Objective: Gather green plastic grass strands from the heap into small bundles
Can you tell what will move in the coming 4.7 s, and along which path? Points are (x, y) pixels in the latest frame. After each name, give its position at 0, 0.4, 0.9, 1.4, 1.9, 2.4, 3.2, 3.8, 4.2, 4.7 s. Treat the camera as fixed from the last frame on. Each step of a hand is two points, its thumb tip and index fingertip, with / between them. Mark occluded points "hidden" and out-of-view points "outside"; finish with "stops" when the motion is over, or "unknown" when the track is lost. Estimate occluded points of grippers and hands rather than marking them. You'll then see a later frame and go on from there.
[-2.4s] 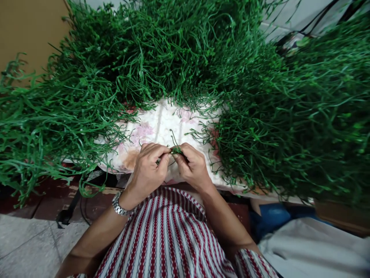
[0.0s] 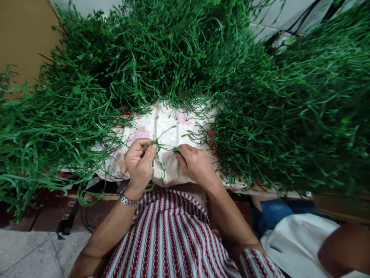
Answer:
small bundle of green plastic grass: (176, 150) (172, 148) (174, 157) (176, 152) (176, 152) (183, 148) (170, 155) (188, 153) (175, 154) hidden
sprig of green plastic grass strands: (157, 147) (163, 159) (165, 164) (166, 161) (167, 161) (166, 160) (154, 162) (158, 164) (156, 164) (158, 166)
left hand: (155, 145)/(154, 146) (165, 152)/(166, 154) (166, 157)/(168, 162) (170, 156)/(171, 157) (168, 154)/(167, 160) (168, 150)/(167, 155) (155, 147)/(159, 145) (158, 148)/(161, 146) (156, 148)/(159, 147) (158, 150)/(159, 148)
right hand: (178, 154)/(178, 154) (177, 151)/(172, 147) (177, 159)/(172, 159) (174, 154)/(174, 157) (172, 154)/(176, 159) (177, 148)/(180, 155) (173, 155)/(174, 152) (188, 155)/(190, 155) (179, 156)/(181, 156) outside

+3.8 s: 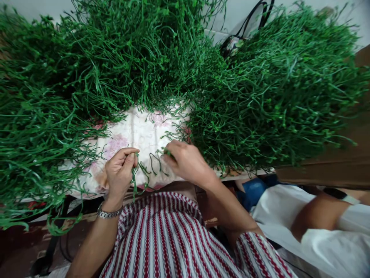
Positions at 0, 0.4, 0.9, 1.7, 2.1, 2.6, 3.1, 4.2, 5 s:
small bundle of green plastic grass: (166, 152) (155, 156) outside hidden hidden hidden hidden hidden hidden
sprig of green plastic grass strands: (138, 168) (135, 169) (138, 171) (134, 162) (137, 159) (142, 161) (137, 162) (143, 158) (151, 176)
left hand: (135, 153)/(138, 150) (133, 153)/(136, 151) (135, 155)/(137, 152) (132, 143)/(135, 140) (130, 138)/(136, 133) (135, 138)/(139, 131) (129, 133)/(130, 123) (137, 162)/(141, 164) (142, 177)/(146, 180)
right hand: (165, 154)/(168, 154) (159, 157)/(161, 156) (317, 100)/(312, 98) (231, 143)/(222, 130) (151, 157)/(143, 153) (146, 158)/(142, 154) (147, 171)/(148, 176) (147, 163)/(147, 160) (155, 164)/(157, 169)

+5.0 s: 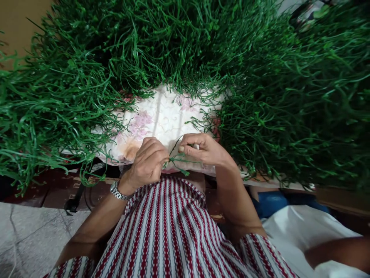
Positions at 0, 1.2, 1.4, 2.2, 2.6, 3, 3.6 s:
sprig of green plastic grass strands: (175, 158) (170, 152) (168, 150) (166, 148) (171, 151) (174, 153) (176, 164)
left hand: (165, 157)/(170, 161) (164, 146)/(163, 147) (165, 147)/(164, 149) (164, 141)/(163, 142) (169, 142)/(171, 144) (173, 140)/(175, 144) (179, 155)/(178, 157)
right hand: (180, 148)/(181, 153) (178, 142)/(169, 156) (166, 159)/(174, 165) (167, 159)/(175, 169) (172, 163)/(178, 175) (175, 165)/(181, 176) (179, 161)/(187, 170)

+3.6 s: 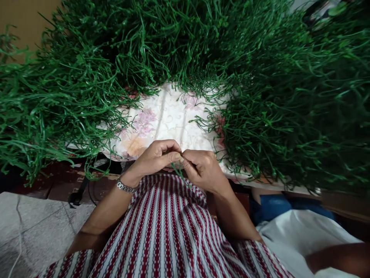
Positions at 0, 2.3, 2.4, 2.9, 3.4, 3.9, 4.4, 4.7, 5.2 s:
tangled bunch of green plastic grass: hidden hidden hidden outside (195, 126) (184, 128) (162, 130) (168, 145) (173, 135)
right hand: (182, 159)/(189, 169) outside outside outside (219, 117)/(212, 112) (189, 150)/(177, 151) (180, 177)/(168, 158) (182, 132)/(179, 133) (199, 124)/(196, 125)

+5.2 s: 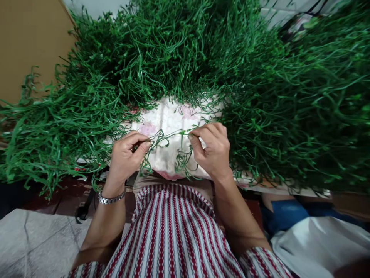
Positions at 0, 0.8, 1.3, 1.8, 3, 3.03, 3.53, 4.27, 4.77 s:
tangled bunch of green plastic grass: (171, 145) (169, 152) (162, 155) (168, 170) (171, 169) (171, 169) (173, 173) (175, 170) (170, 173)
left hand: (149, 143)/(150, 143) (149, 149)/(148, 140) (150, 147)/(154, 146) (162, 158)/(167, 162) (164, 161)/(165, 163) (165, 162)/(165, 164) (166, 163)/(163, 168) (164, 162)/(162, 168) (165, 167)/(164, 170)
right hand: (193, 134)/(191, 135) (181, 148)/(181, 150) (176, 169)/(176, 168) (172, 166)/(162, 158) (169, 163)/(166, 160) (169, 164)/(166, 161) (171, 168)/(168, 165) (173, 165)/(170, 165) (171, 166)/(170, 169)

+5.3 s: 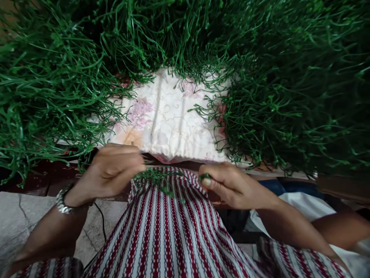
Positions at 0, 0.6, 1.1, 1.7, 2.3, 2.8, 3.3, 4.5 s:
tangled bunch of green plastic grass: (159, 180) (156, 143) (156, 119) (169, 116) (178, 113) (178, 119) (184, 122) (178, 130)
left hand: (155, 167)/(145, 178) (137, 110)/(136, 118) (136, 104)/(135, 105) (137, 103)/(137, 100) (167, 107)/(162, 109) (165, 104)/(160, 109) (153, 106)/(153, 99) (172, 134)/(177, 130)
right hand: (194, 181)/(202, 190) (193, 156)/(189, 161) (171, 153)/(166, 152) (181, 137)/(191, 125) (185, 130)/(182, 130) (175, 138)/(185, 151) (191, 139)/(206, 150) (197, 132)/(195, 121)

